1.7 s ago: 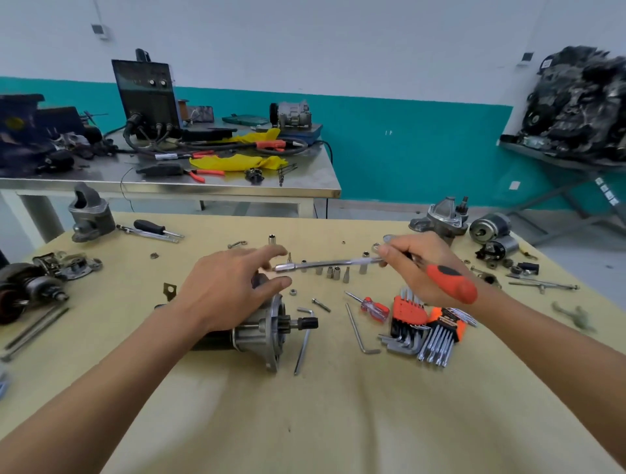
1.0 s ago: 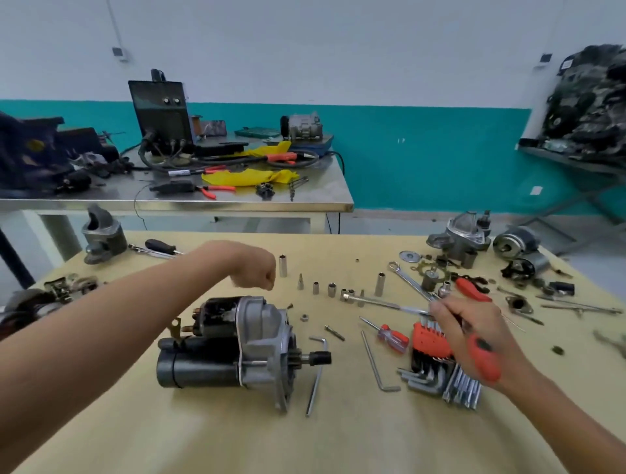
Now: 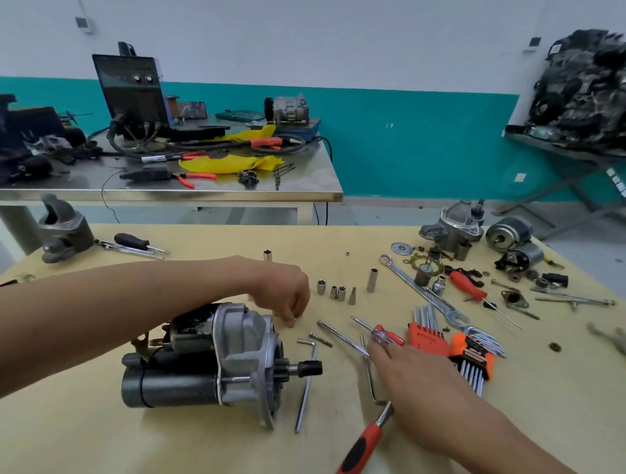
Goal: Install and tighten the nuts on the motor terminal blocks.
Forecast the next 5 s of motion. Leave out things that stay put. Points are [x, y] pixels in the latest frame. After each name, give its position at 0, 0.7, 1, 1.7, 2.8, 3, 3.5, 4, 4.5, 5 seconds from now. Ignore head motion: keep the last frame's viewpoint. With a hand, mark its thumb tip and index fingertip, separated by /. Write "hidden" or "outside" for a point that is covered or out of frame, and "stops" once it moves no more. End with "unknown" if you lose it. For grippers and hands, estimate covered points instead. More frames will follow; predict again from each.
black and silver starter motor: [210, 364] [212, 369] [208, 360] [258, 361] [287, 354] [285, 352] [291, 348] [289, 355] [239, 318] [243, 322]
red-handled ratchet wrench: [372, 432] [361, 442] stops
chrome extension bar: [344, 339] hidden hidden hidden hidden hidden hidden hidden hidden [348, 365]
silver terminal nut: [291, 323] hidden hidden hidden [314, 289] [315, 288] [327, 287] hidden hidden hidden
left hand: [291, 322]/[293, 315] [132, 305]/[131, 296] [140, 308]/[142, 295] [307, 295]/[304, 293] [299, 249]/[331, 222] [318, 251]/[360, 224] [310, 270]/[316, 229] [328, 302]/[347, 254] [255, 281]/[240, 247] [263, 295]/[245, 250]
right hand: [398, 378]/[367, 342] [154, 366]/[205, 317] [180, 352]/[221, 322] [259, 366]/[288, 319] [287, 343]/[315, 305] [286, 343]/[314, 300] [297, 335]/[323, 306] [292, 342]/[317, 312] [268, 313]/[273, 275] [317, 288]/[319, 266]

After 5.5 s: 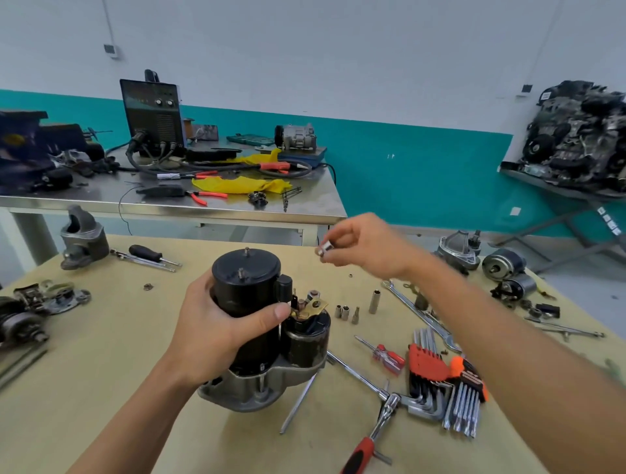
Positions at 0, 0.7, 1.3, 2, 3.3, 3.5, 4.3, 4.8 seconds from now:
black and silver starter motor: [264, 334] [269, 338] [268, 336] [270, 337] [276, 348] [266, 351] [261, 348] [266, 345]
red-handled ratchet wrench: [369, 443] [369, 443] [369, 443] [369, 443] [363, 459] [393, 427] [405, 392] [353, 281]
chrome extension bar: [355, 374] [355, 374] [355, 374] [355, 374] [366, 395] [361, 373] [342, 404] [342, 404]
wide chrome socket: [324, 248] [319, 287] [319, 298] [321, 299] [330, 302] [320, 304] stops
left hand: [285, 313]/[271, 269] [289, 322]/[273, 274] [289, 319]/[273, 269] [291, 318]/[274, 272] [300, 327]/[279, 276] [287, 332]/[267, 275] [283, 327]/[263, 272] [291, 328]/[271, 274]
right hand: [323, 258]/[318, 250] [314, 289]/[307, 286] [286, 274]/[346, 284] [299, 280]/[342, 287] [373, 405]/[390, 412] [386, 361]/[384, 372] [388, 334]/[387, 318] [342, 285]/[314, 263]

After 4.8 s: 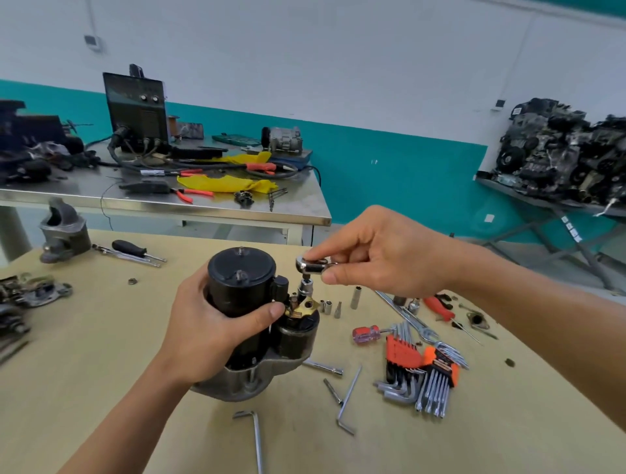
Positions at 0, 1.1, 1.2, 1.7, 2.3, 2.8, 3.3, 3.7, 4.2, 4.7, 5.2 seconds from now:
black and silver starter motor: [256, 327] [254, 327] [253, 330] [255, 320] [255, 318] [252, 319] [251, 319] [239, 305] [219, 314] [249, 317] [250, 314]
red-handled ratchet wrench: [337, 266] [324, 280] [322, 287] [329, 268] [307, 264] [307, 280] [310, 275] [374, 335] [357, 390] [355, 373] [355, 373]
wide chrome socket: [305, 288] [305, 299] [305, 307] [304, 287] [301, 290] [300, 292] [300, 288] [342, 279] [324, 343] stops
left hand: [280, 312]/[262, 263] [272, 315]/[262, 276] [274, 316]/[265, 281] [272, 303]/[264, 261] [278, 300]/[259, 256] [266, 302]/[259, 265] [269, 300]/[261, 257] [266, 291]/[251, 247] [250, 310]/[245, 261] [284, 327]/[283, 282] [284, 319]/[281, 279]
right hand: [327, 274]/[301, 254] [323, 271]/[298, 261] [322, 275]/[297, 266] [311, 282]/[300, 267] [287, 272]/[321, 278] [300, 288]/[280, 268] [299, 285]/[283, 265] [349, 267]/[348, 295] [328, 324]/[341, 339] [335, 262]/[333, 253] [338, 271]/[341, 268]

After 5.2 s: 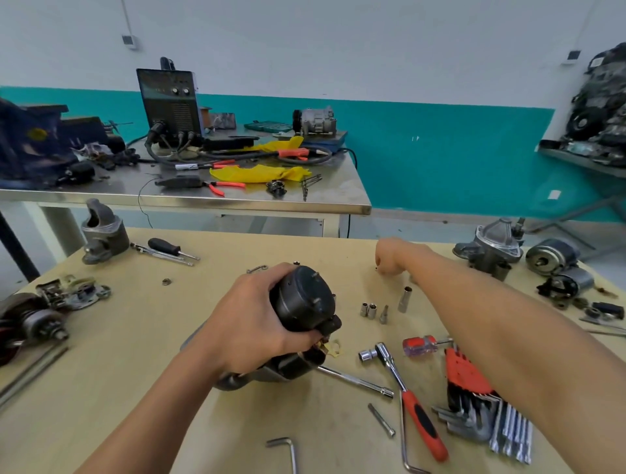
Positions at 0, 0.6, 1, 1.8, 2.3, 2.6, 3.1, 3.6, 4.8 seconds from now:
black and silver starter motor: [282, 330] [288, 323] [297, 331] [304, 336] [306, 338] [305, 337] [304, 335] [305, 336] [293, 336]
tiny dark nut: [378, 270] [360, 262] [339, 253] [357, 297] [354, 296] [356, 297] [358, 297] [358, 297] hidden
left hand: [321, 337]/[317, 288] [322, 331]/[318, 284] [342, 351]/[337, 294] [349, 357]/[342, 304] [352, 358]/[346, 305] [351, 360]/[346, 307] [348, 358]/[345, 304] [350, 358]/[346, 305] [331, 344]/[327, 291]
right hand: [381, 267]/[384, 263] [377, 267]/[376, 268] [341, 258]/[334, 253] [356, 295]/[350, 296] [353, 290]/[351, 300] [352, 272]/[371, 323] [384, 309]/[358, 296] [371, 298]/[352, 279] [378, 362]/[389, 360]

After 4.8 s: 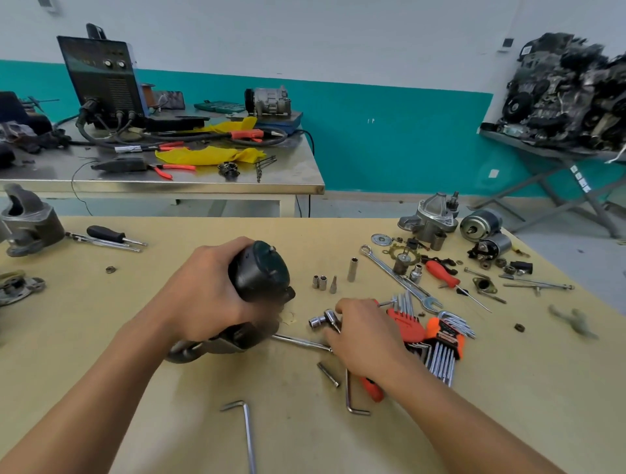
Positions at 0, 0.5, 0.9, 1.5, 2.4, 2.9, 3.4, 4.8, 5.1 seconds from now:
black and silver starter motor: [240, 305] [229, 299] [232, 299] [222, 298] [222, 298] [219, 298] [221, 303] [215, 303] [214, 304]
red-handled ratchet wrench: [354, 360] [336, 294] [334, 276] [324, 322] [334, 321] [331, 290] [326, 250] [283, 252] [258, 229]
wide chrome socket: [316, 323] [318, 299] [322, 275] hidden hidden [296, 288] stops
small chrome socket: hidden [282, 274] [282, 274] [282, 274] [282, 274] [275, 253] [268, 231] [255, 235] [253, 236]
left hand: [276, 309]/[272, 262] [263, 300]/[259, 257] [262, 299]/[258, 257] [255, 300]/[254, 256] [253, 301]/[253, 258] [255, 304]/[257, 225] [261, 267]/[258, 241] [260, 240]/[258, 245] [260, 239]/[259, 245]
right hand: [328, 326]/[338, 324] [331, 292]/[326, 289] [328, 274]/[325, 268] [262, 330]/[258, 317] [300, 285]/[296, 291] [282, 276]/[285, 259] [268, 234]/[267, 231] [276, 175]/[263, 157] [247, 177]/[242, 149]

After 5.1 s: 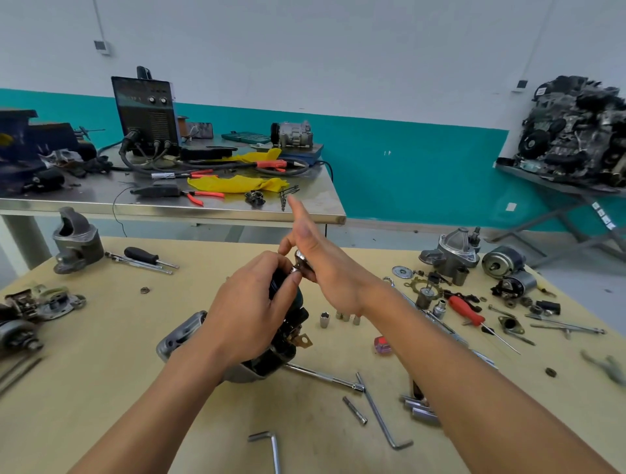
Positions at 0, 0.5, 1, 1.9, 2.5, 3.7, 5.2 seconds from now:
red-handled ratchet wrench: [306, 266] [322, 283] [336, 297] [333, 302] [325, 265] [333, 318] [310, 245]
left hand: [298, 272]/[295, 277] [297, 274]/[296, 280] [297, 280]/[300, 284] [296, 275]/[301, 276] [312, 305]/[294, 262] [317, 308]/[305, 272] [312, 307]/[299, 277]
right hand: [298, 219]/[284, 188] [259, 274]/[250, 204] [285, 248]/[267, 241] [305, 263]/[293, 259] [306, 265]/[292, 241] [298, 270]/[303, 278] [308, 274]/[295, 256]

